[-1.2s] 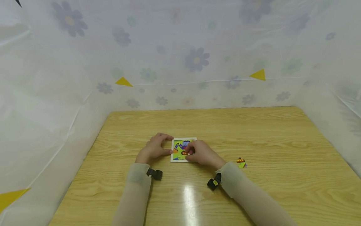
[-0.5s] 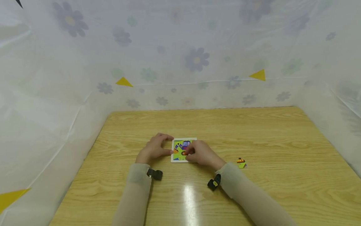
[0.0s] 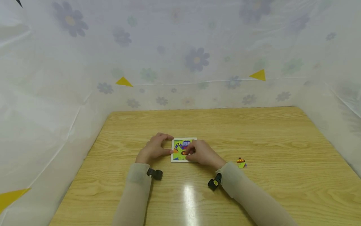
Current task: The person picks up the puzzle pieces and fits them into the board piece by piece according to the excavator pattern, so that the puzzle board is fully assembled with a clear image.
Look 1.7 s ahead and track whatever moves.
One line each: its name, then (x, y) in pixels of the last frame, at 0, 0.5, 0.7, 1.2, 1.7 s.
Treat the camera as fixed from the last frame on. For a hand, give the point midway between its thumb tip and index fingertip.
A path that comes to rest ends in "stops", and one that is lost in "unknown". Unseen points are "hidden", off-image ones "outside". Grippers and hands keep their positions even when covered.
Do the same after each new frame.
right hand: (187, 157) (189, 154) (192, 153) (206, 151) (227, 150)

